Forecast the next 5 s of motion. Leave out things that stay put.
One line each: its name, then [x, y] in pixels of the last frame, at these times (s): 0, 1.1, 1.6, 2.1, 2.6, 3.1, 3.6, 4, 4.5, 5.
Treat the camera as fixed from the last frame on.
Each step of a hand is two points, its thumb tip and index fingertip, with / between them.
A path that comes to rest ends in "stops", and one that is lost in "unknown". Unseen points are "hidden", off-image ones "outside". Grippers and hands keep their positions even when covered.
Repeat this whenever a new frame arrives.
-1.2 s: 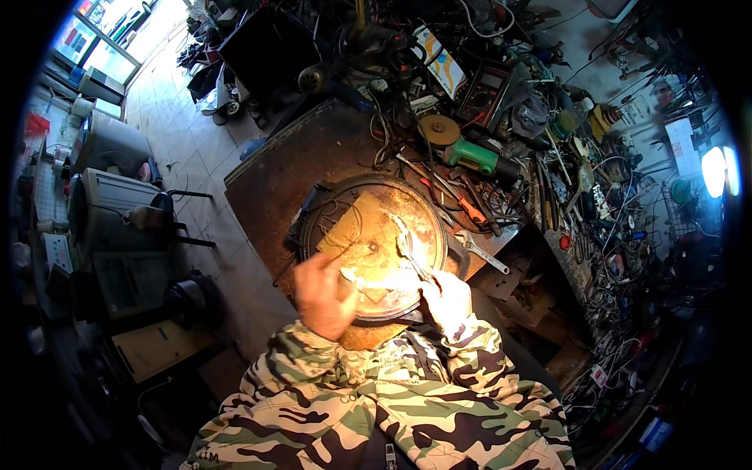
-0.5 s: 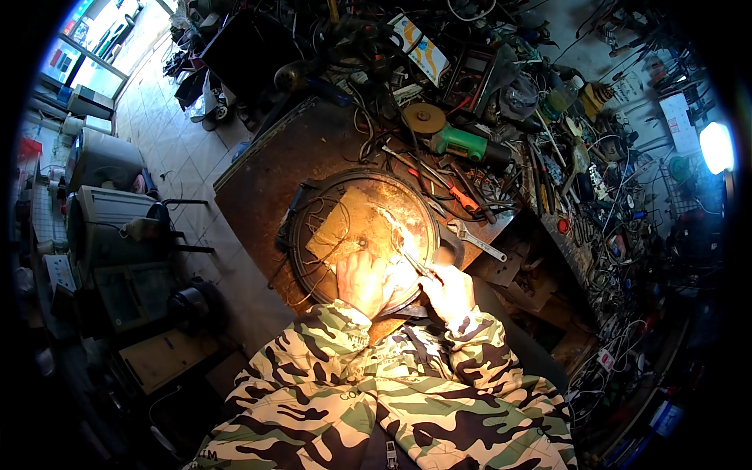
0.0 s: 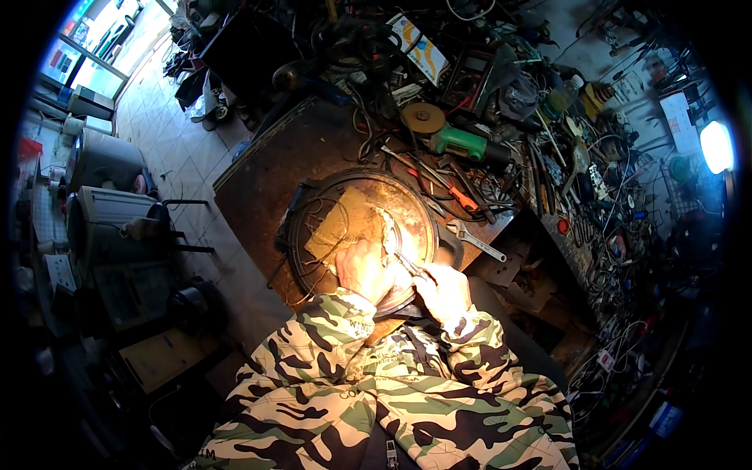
screwdriver with orange-red handle: [415, 269] [394, 261] [392, 266] [399, 268] [400, 269] [435, 266] [393, 266] [380, 257] stops
left hand: [392, 257]/[378, 256] [376, 259]/[364, 255] [348, 275]/[341, 270] [340, 271]/[327, 259] [335, 253]/[325, 245] [338, 236]/[330, 222] [335, 228]/[325, 210] [327, 238]/[325, 226] [338, 250]/[334, 231] [342, 248]/[331, 237]
right hand: [419, 279]/[425, 265] [392, 267]/[400, 261] [393, 268]/[399, 261] [396, 272]/[400, 268] [401, 273]/[403, 266] [439, 280]/[444, 274] [404, 280]/[409, 274] [387, 267]/[396, 263] stops

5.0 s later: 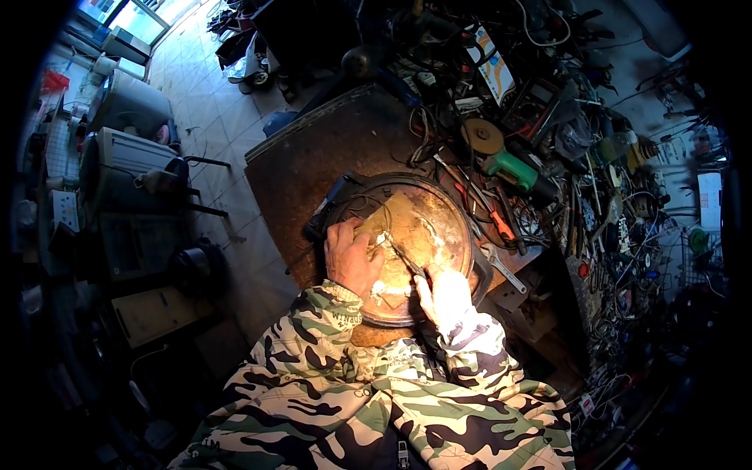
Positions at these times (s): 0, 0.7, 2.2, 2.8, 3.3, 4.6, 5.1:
screwdriver with orange-red handle: [411, 266] [367, 291] [345, 307] [408, 321] [398, 313] [397, 285] [399, 282]
red-handled needle-nose pliers: [463, 193] [463, 193] [481, 213] [432, 317] [420, 301] [428, 249] [428, 247]
left hand: [378, 251]/[369, 238] [352, 268]/[372, 286] [355, 286]/[362, 300] [430, 334]/[424, 312] [416, 314]/[416, 308] [396, 296]/[391, 279] [394, 295]/[391, 277]
right hand: [420, 278]/[429, 271] [442, 285]/[445, 276] [498, 220]/[504, 221] [451, 305]/[455, 303] [411, 328]/[402, 318] [434, 260]/[444, 253] [439, 256]/[443, 247]

